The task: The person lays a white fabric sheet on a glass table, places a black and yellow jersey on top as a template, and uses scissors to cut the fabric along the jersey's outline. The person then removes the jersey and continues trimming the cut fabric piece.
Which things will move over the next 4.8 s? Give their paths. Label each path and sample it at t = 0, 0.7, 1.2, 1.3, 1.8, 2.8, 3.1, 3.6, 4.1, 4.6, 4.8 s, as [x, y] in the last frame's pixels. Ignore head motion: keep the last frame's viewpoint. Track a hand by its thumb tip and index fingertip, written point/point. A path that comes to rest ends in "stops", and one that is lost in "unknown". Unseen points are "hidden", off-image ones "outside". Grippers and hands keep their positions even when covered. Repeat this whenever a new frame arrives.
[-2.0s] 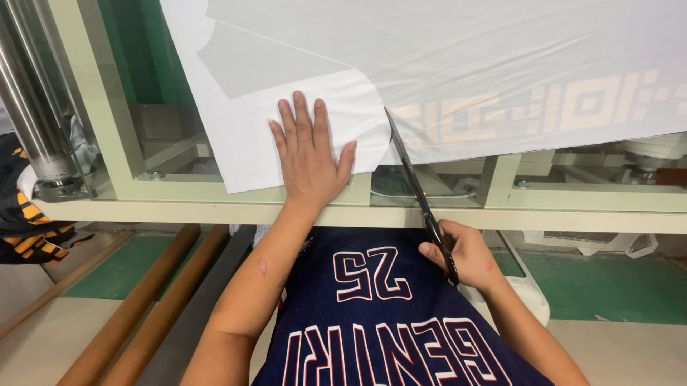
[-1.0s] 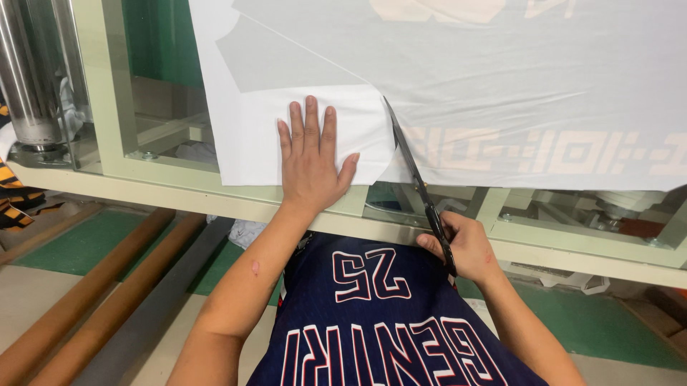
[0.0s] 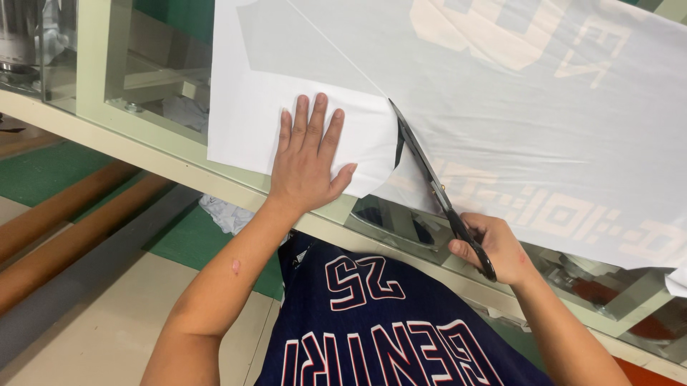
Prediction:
black-handled scissors: [444, 200] [451, 186] [452, 170] [452, 169] [457, 162] [487, 131] [489, 132] [482, 132] [481, 124] [477, 121] [489, 123]
white fabric panel with faint number print: [467, 113] [472, 112] [477, 107] [477, 108] [482, 107] [484, 105] [486, 107] [487, 105] [486, 101] [484, 93] [488, 93]
left hand: [351, 164]/[338, 110] [351, 166]/[338, 110] [351, 167]/[339, 111] [352, 168]/[340, 111] [353, 167]/[341, 110] [356, 165]/[347, 114] [357, 167]/[350, 120] stops
right hand: [448, 244]/[468, 248] [460, 236]/[482, 234] [462, 220]/[493, 219] [463, 219]/[494, 218] [472, 213]/[499, 211] [517, 186]/[530, 155] [521, 183]/[526, 158] [510, 184]/[523, 158] [512, 175]/[544, 155] [511, 172]/[534, 148] [517, 174]/[541, 150]

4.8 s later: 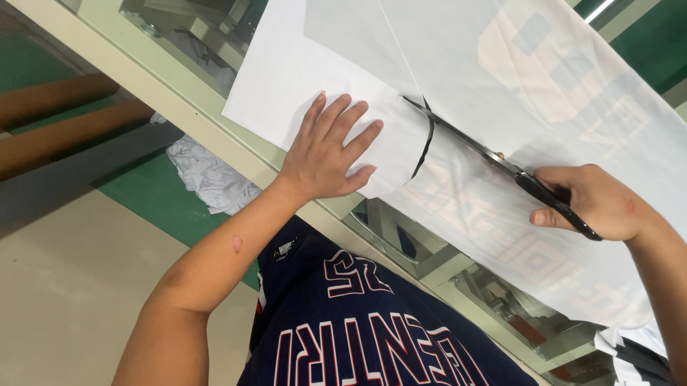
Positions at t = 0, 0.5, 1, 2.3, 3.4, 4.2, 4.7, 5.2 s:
black-handled scissors: [502, 164] [477, 150] [473, 144] [430, 107] [407, 89] [322, 168] [304, 150] [308, 148]
white fabric panel with faint number print: [521, 139] [522, 136] [523, 130] [527, 93] [531, 72] [498, 129] [500, 140] [503, 139]
left hand: [371, 167]/[380, 123] [370, 167]/[379, 124] [372, 168]/[380, 125] [371, 165]/[380, 121] [369, 159]/[375, 123] [231, 27]/outside [276, 27]/[278, 15] [278, 26]/[276, 19]
right hand: [517, 219]/[539, 201] [493, 202]/[509, 187] [489, 200]/[502, 174] [449, 165]/[463, 136] [430, 148]/[459, 134] [297, 216]/[316, 224] [276, 186]/[287, 193] [275, 182]/[292, 198]

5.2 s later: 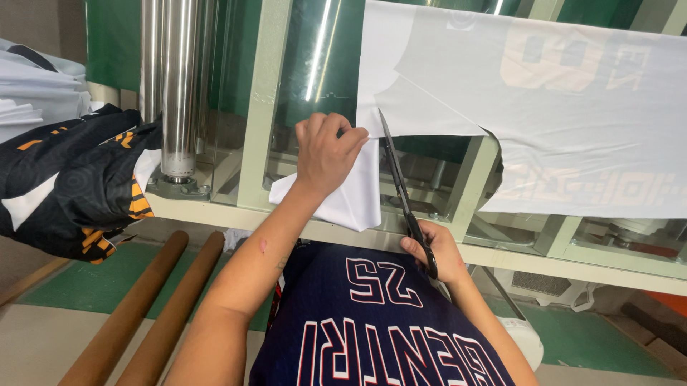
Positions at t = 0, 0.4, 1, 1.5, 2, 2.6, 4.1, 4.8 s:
black-handled scissors: [406, 204] [407, 206] [397, 177] [395, 179] [388, 140] [478, 210] [636, 270] [673, 244]
white fabric panel with faint number print: [542, 118] [543, 120] [543, 119] [541, 118] [543, 116] [579, 126] hidden [589, 30]
white fabric offcut: [349, 196] [349, 196] [351, 195] [353, 192] [349, 189] [316, 230] hidden hidden
left hand: [363, 140]/[364, 138] [365, 141]/[364, 136] [365, 141]/[364, 137] [364, 138]/[360, 135] [363, 137]/[360, 133] [310, 236]/[317, 228] unknown
right hand: [400, 241]/[412, 246] [406, 244]/[409, 245] [398, 215]/[401, 220] [392, 215]/[397, 222] [382, 175]/[389, 187] [456, 237]/[463, 245] [608, 272]/[591, 279] [630, 254]/[622, 260]

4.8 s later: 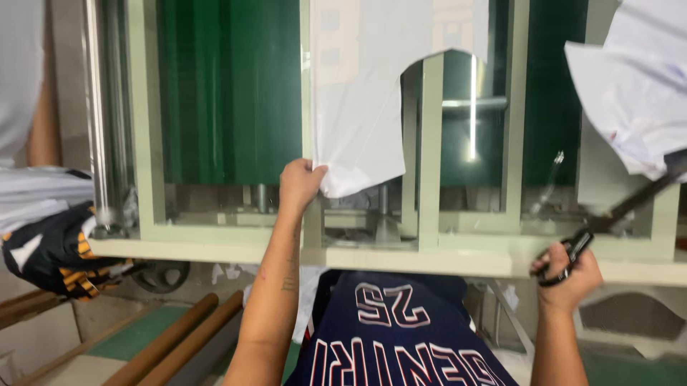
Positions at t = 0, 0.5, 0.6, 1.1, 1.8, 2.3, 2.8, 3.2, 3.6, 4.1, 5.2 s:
black-handled scissors: [599, 223] [449, 309] [438, 311] [421, 296] [424, 295] [438, 288] [438, 271] [444, 261] [450, 254] [467, 192] [429, 128]
white fabric panel with faint number print: [370, 54] [354, 161] [352, 165] [359, 174] [357, 177] [358, 180] [361, 158] [362, 160] [361, 150] [369, 115] [344, 130]
left hand: [323, 168]/[312, 172] [323, 232]/[311, 220] [333, 240]/[328, 227] [344, 249]/[344, 236] [353, 254]/[353, 241] [354, 254]/[351, 241] [363, 252]/[360, 236] [363, 252]/[359, 238] [361, 253]/[357, 239] [368, 230]/[342, 226] [364, 230]/[334, 228]
right hand: [553, 245]/[552, 254] [447, 354]/[466, 357] [442, 356]/[461, 356] [422, 342]/[431, 339] [424, 334]/[442, 340] [444, 330]/[476, 332] [455, 310]/[470, 310] [462, 302]/[488, 298] [473, 294]/[502, 284] [504, 207]/[526, 185] [479, 91]/[465, 76]

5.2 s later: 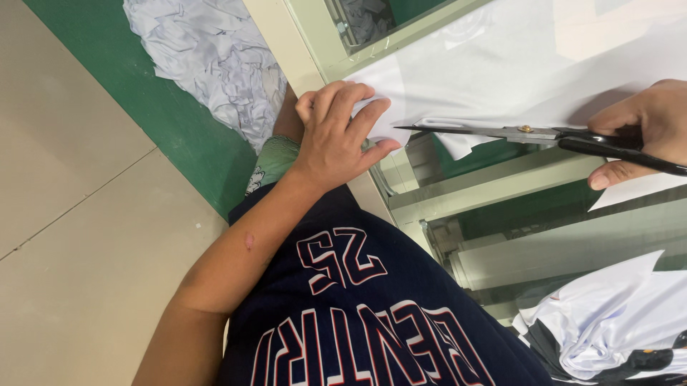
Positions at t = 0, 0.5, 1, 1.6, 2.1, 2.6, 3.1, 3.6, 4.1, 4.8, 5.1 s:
black-handled scissors: [531, 134] [474, 215] [390, 208] [383, 200] [390, 206] [410, 205] [425, 186] [434, 186] [434, 171] [480, 248] [479, 249]
white fabric panel with faint number print: [558, 59] [597, 91] [557, 105] [533, 105] [534, 102] [586, 99] [604, 84] [599, 81] [599, 75] [648, 60] outside
left hand: [400, 147]/[384, 104] [395, 150]/[386, 127] [383, 140]/[385, 137] [379, 148]/[379, 146] [377, 143]/[375, 140] [377, 139]/[372, 138] [374, 139]/[370, 139] [370, 140]/[365, 140] [370, 140]/[364, 140] [451, 96]/outside [498, 107]/[535, 80]
right hand: [599, 187]/[614, 160] [483, 269]/[504, 257] [374, 254]/[379, 251] [361, 246]/[368, 249] [366, 244]/[378, 250] [395, 249]/[408, 250] [411, 232]/[432, 236] [427, 236]/[448, 237] [425, 222]/[454, 228] [436, 240]/[432, 262] [431, 242]/[438, 254]

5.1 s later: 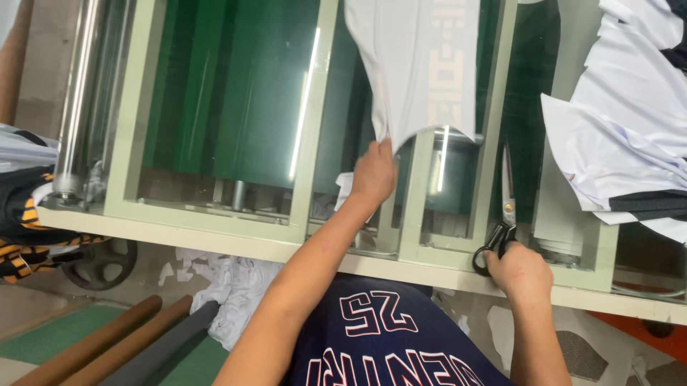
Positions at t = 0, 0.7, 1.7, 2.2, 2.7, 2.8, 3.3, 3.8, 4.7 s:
white fabric panel with faint number print: [419, 59] [87, 143] hidden hidden hidden hidden hidden hidden hidden
white fabric with black and yellow jersey print: [628, 118] [628, 118] [628, 118] [628, 118] [628, 118] [628, 118] [674, 86] [473, 42] outside
left hand: [391, 161]/[386, 138] [172, 288]/[167, 279] [262, 252]/[276, 239] [410, 247]/[420, 236] [572, 196]/[606, 169] [597, 203]/[640, 173] [486, 64]/[494, 50] [333, 134]/[321, 103] [460, 201]/[486, 207]
right hand: [484, 250]/[506, 251] [70, 154]/[63, 126] [351, 282]/[361, 282] [549, 280]/[559, 286] outside outside outside outside outside

